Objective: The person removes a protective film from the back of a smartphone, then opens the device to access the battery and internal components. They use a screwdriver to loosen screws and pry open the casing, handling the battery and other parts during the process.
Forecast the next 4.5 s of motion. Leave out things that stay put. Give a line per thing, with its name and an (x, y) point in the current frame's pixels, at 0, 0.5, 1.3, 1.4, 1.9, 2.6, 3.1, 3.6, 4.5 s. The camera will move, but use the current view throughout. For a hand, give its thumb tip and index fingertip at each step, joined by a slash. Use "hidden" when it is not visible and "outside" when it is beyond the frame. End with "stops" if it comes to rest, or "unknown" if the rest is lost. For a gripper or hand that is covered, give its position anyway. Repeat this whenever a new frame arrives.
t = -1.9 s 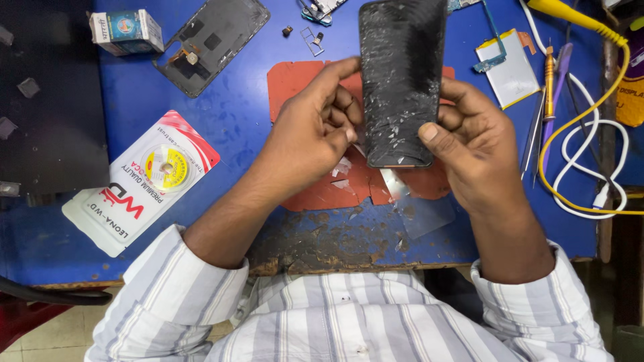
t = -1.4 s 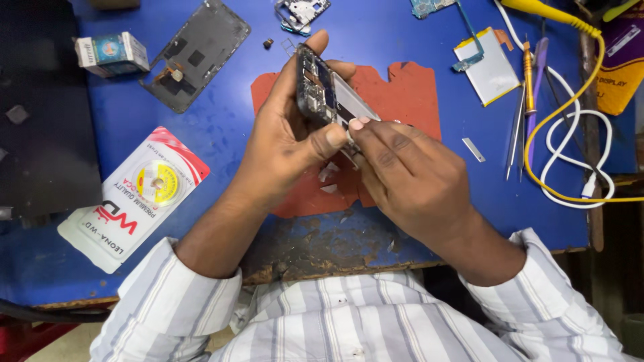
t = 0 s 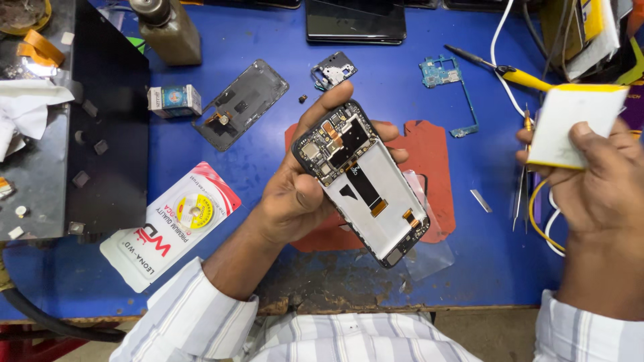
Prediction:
black smartphone with cracked screen: (362, 183) (369, 173) (354, 169) (354, 170) (355, 173) (361, 181) (360, 180) (361, 177) (362, 172)
phone battery with yellow edges: (576, 125) (456, 166) (390, 196) (386, 195) (384, 194) (379, 195) stops
left hand: (303, 186)/(344, 87) (327, 188)/(347, 90) (320, 205)/(342, 105) (322, 207)/(343, 105) (328, 216)/(344, 110) (337, 228)/(357, 120) (335, 227)/(352, 124) (333, 224)/(356, 116) (338, 215)/(352, 107)
right hand: (580, 129)/(563, 109) (457, 218)/(474, 145) (374, 235)/(401, 175) (370, 233)/(394, 173) (366, 237)/(386, 173) (366, 235)/(373, 168) (365, 232)/(372, 164) (365, 233)/(373, 163) (364, 231)/(376, 157)

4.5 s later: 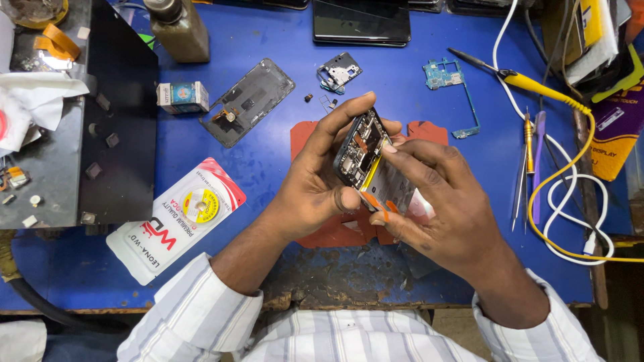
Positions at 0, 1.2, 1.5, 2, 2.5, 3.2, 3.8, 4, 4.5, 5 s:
black smartphone with cracked screen: (372, 166) (374, 166) (366, 166) (372, 175) (369, 174) (352, 164) (353, 177) stops
phone battery with yellow edges: (387, 186) (390, 189) (382, 193) (385, 200) (382, 199) (374, 171) hidden hidden hidden hidden
left hand: (351, 204)/(364, 104) (350, 204)/(364, 101) (338, 195)/(360, 93) (345, 201)/(367, 106) (345, 195)/(366, 103) (353, 154)/(336, 111) (370, 170)/(341, 141) (372, 172)/(345, 143) (374, 174)/(345, 144) (375, 177)/(346, 145)
right hand: (372, 224)/(386, 152) (375, 220)/(396, 162) (379, 220)/(391, 171) (401, 184)/(386, 158) (399, 182)/(383, 152) (379, 215)/(375, 175) (382, 191)/(382, 189) (382, 194)/(385, 192) (383, 196)/(387, 196) (383, 200)/(387, 198)

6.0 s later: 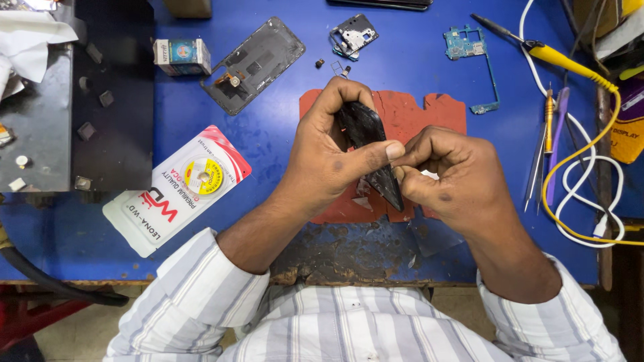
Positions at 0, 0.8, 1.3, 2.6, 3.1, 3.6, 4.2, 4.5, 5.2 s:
black smartphone with cracked screen: (372, 154) (371, 156) (371, 155) (360, 131) (389, 138) (379, 149) (309, 175) (259, 178) (314, 175)
clear plastic film sheet: (436, 233) (436, 233) (436, 233) (436, 233) (436, 233) (436, 233) (436, 233) (436, 233) (491, 204)
left hand: (397, 149)/(370, 116) (397, 147)/(370, 116) (394, 148)/(369, 116) (347, 84)/(334, 53) (293, 89)/(350, 54) (311, 176)/(384, 163) (268, 190)/(339, 169) (226, 212)/(290, 171) (273, 187)/(340, 169)
right hand: (402, 173)/(406, 173) (401, 171)/(405, 171) (400, 171)/(404, 171) (394, 198)/(395, 150) (415, 211)/(413, 172) (399, 229)/(398, 187) (411, 234)/(407, 222) (462, 223)/(485, 195) (488, 192)/(489, 186)

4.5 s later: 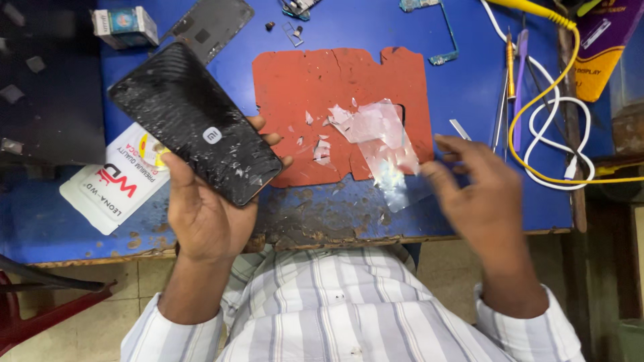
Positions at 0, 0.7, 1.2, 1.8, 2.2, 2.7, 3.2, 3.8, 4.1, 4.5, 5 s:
black smartphone with cracked screen: (197, 125) (259, 121) (321, 115) (335, 73) (349, 54) (351, 45) (338, 38) (335, 39) (334, 39) (324, 31) (322, 31)
clear plastic film sheet: (394, 173) (431, 127) (312, 138) (330, 106) (352, 99) (349, 67) (309, 82) (320, 70) (311, 85) (326, 98) (335, 42)
left hand: (162, 158)/(233, 119) (214, 134)/(288, 116) (276, 118)/(341, 128) (289, 68)/(352, 86) (302, 39)/(361, 65) (309, 34)/(357, 62) (296, 28)/(351, 49) (290, 28)/(349, 49) (290, 27)/(350, 48) (278, 17)/(347, 37) (275, 14)/(344, 36)
right hand: (422, 166)/(442, 134) (446, 132)/(447, 125) (363, 126)/(363, 119) (380, 77)/(365, 81) (390, 71)/(380, 69) (395, 52)/(379, 51) (363, 78)/(346, 75) (360, 78)/(354, 71) (361, 78)/(349, 81) (366, 83)/(357, 74) (378, 59)/(372, 56)

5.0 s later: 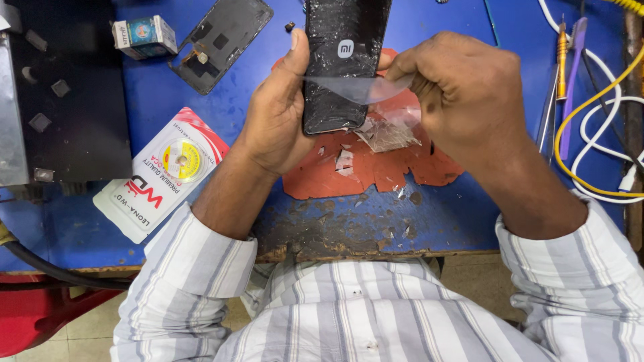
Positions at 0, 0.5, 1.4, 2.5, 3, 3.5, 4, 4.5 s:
black smartphone with cracked screen: (346, 46) (344, 47) (342, 49) (347, 51) (344, 50) (337, 49) (343, 50) (361, 62)
clear plastic film sheet: (360, 93) (361, 99) (338, 124) (395, 55) (386, 65) (383, 66) (367, 67) (366, 68)
left hand: (294, 31)/(371, 50) (291, 34)/(369, 48) (286, 31)/(365, 47) (290, 41)/(367, 46) (289, 40)/(365, 51) (284, 37)/(356, 46) (290, 40)/(361, 53) (304, 52)/(366, 60)
right hand: (409, 74)/(402, 74) (419, 71)/(407, 72) (392, 96)/(381, 100) (419, 53)/(424, 51) (399, 64)/(401, 64) (392, 73)/(393, 65) (379, 80)/(380, 69) (379, 73)/(380, 65)

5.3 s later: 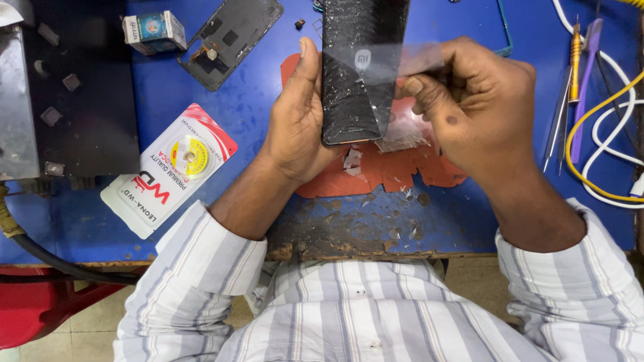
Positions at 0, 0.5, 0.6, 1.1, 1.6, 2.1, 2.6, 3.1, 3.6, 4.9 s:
clear plastic film sheet: (387, 80) (383, 76) (381, 76) (394, 68) (375, 86) (381, 73) (381, 73) (377, 111) (372, 79) (358, 99)
left hand: (302, 43)/(381, 48) (311, 46)/(371, 52) (309, 49)/(369, 48) (314, 47)/(379, 54) (318, 49)/(376, 60) (312, 46)/(377, 58) (310, 48)/(371, 51) (310, 51)/(371, 54) (312, 48)/(375, 63) (293, 41)/(371, 45)
right hand: (411, 76)/(414, 75) (398, 87)/(398, 81) (398, 87)/(397, 81) (411, 74)/(412, 77) (399, 82)/(401, 83) (400, 81)/(403, 80) (396, 83)/(401, 88) (400, 84)/(399, 86) (392, 81)/(395, 81) (383, 103)/(381, 99)

